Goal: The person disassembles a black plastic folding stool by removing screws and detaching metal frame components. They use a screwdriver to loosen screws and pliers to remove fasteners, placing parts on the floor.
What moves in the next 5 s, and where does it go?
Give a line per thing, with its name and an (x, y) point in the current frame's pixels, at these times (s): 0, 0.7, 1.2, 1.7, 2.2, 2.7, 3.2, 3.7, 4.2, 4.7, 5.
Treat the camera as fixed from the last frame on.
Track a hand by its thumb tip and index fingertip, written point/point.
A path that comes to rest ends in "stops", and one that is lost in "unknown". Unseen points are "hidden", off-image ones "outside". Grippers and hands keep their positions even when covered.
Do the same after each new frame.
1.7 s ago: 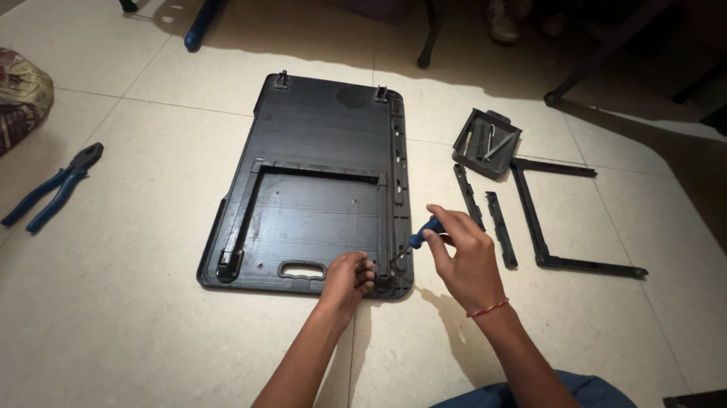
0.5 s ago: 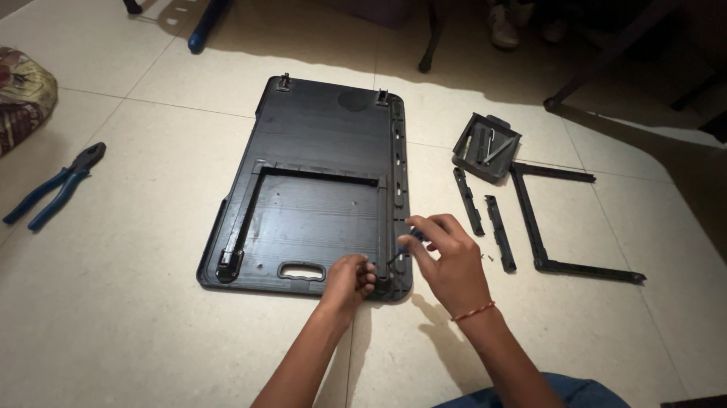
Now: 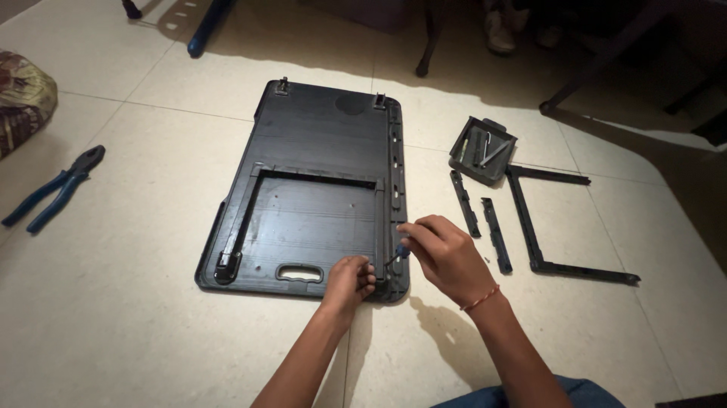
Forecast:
blue-handled screwdriver: (403, 250) (396, 245) (394, 242) (396, 243) (370, 234) (357, 229) (349, 234) stops
black plastic folding stool: (316, 186) (316, 186) (316, 186) (321, 185) (303, 180) (301, 182) (294, 179) stops
left hand: (365, 259)/(367, 263) (365, 257)/(367, 263) (367, 260)/(369, 263) (390, 275)/(375, 257) (347, 276)/(338, 255) (344, 275)/(335, 253) (337, 267)/(329, 246) stops
right hand: (406, 241)/(405, 230) (404, 202)/(413, 243) (397, 200)/(395, 198) (419, 193)/(412, 234) (391, 193)/(372, 206) (348, 191)/(356, 201) (361, 222)/(351, 217) (350, 211)/(355, 203) (337, 220)/(351, 209) (353, 236)/(339, 219) (341, 218)/(347, 206)

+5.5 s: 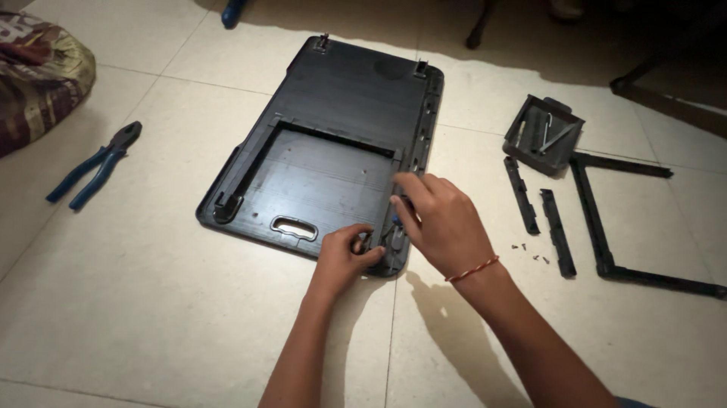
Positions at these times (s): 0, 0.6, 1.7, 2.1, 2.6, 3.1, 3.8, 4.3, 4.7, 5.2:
blue-handled screwdriver: (396, 219) (405, 219) (396, 208) (397, 207) (404, 208) (402, 213) (410, 214) (414, 215) stops
right hand: (393, 201)/(399, 184) (394, 198)/(401, 188) (395, 189)/(396, 169) (398, 186)/(399, 162) (412, 187)/(419, 162) (407, 205)/(414, 178) (427, 204)/(434, 175) (438, 201)/(441, 179) (440, 202)/(441, 178) (433, 207)/(442, 191)

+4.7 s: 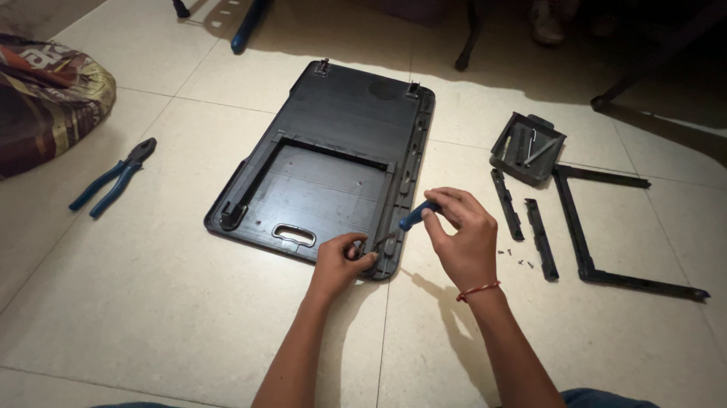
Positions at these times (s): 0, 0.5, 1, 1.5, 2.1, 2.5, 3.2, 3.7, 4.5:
blue-handled screwdriver: (407, 222) (407, 225) (404, 222) (409, 229) (437, 223) (462, 216) (466, 219) (466, 219) (450, 229)
left hand: (373, 257)/(365, 239) (373, 257)/(365, 238) (373, 257)/(365, 238) (373, 257)/(365, 239) (374, 256)/(366, 237) (377, 250)/(376, 250) (380, 240)/(383, 242) (373, 228)/(372, 230) (294, 238)/(337, 216)
right hand: (426, 210)/(427, 189) (420, 215)/(429, 201) (416, 215)/(422, 198) (413, 221)/(420, 178) (451, 216)/(453, 188) (479, 209)/(482, 185) (482, 209)/(485, 184) (482, 211)/(487, 185) (463, 218)/(467, 194)

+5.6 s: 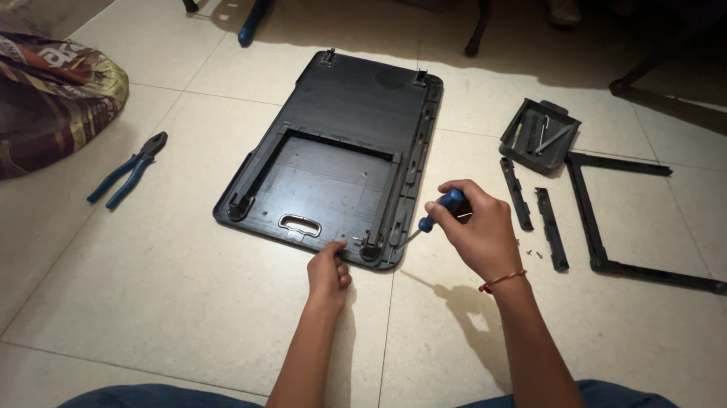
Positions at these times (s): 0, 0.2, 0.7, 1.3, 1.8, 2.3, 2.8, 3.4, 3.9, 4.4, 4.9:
blue-handled screwdriver: (428, 223) (421, 222) (405, 228) (392, 235) (394, 232) (395, 234) (418, 222) (399, 244) (395, 234) (398, 241) (397, 242)
right hand: (429, 205)/(441, 193) (424, 207)/(435, 199) (406, 216)/(418, 210) (391, 228)/(399, 213) (396, 220)/(411, 210) (404, 227)/(410, 216) (429, 208)/(444, 206) (402, 230)/(417, 223) stops

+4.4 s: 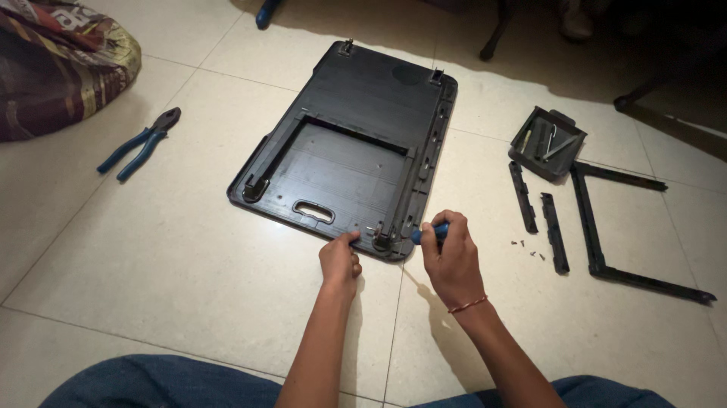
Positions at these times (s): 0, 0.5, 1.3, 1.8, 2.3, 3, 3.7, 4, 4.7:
blue-handled screwdriver: (417, 236) (416, 237) (410, 214) (409, 218) (421, 230) (406, 220) stops
left hand: (352, 236)/(356, 236) (353, 237)/(358, 236) (356, 236)/(357, 240) (358, 234)/(361, 236) (368, 237)/(379, 249) (398, 233)/(396, 238) (381, 237)/(389, 233) (408, 241)/(409, 223) (362, 213)/(360, 206)
right hand: (425, 227)/(440, 220) (422, 227)/(437, 220) (406, 217)/(398, 208) (408, 208)/(410, 208) (435, 232)/(428, 219) (402, 211)/(397, 206) (402, 227)/(404, 222) (407, 219)/(406, 201) (408, 204)/(416, 193)

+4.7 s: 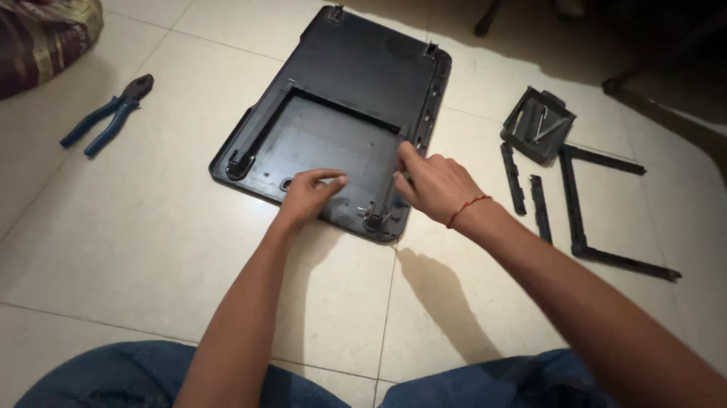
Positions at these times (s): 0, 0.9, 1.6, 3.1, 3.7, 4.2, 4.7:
blue-handled screwdriver: (399, 201) (407, 198) hidden (470, 226) (416, 203) (408, 193) (454, 223)
black plastic folding stool: (343, 118) (346, 119) (345, 124) (352, 117) (351, 118) (348, 119) (366, 135)
left hand: (350, 192)/(348, 184) (402, 217)/(405, 214) (350, 215)/(343, 205) (363, 233)/(354, 218) (339, 195)/(329, 191) (267, 174)/(250, 181) (305, 198)/(288, 201)
right hand: (398, 181)/(406, 170) (402, 181)/(423, 191) (384, 218)/(374, 215) (476, 225)/(484, 216) (424, 195)/(434, 190) (393, 193)/(409, 185) (459, 212)/(476, 211)

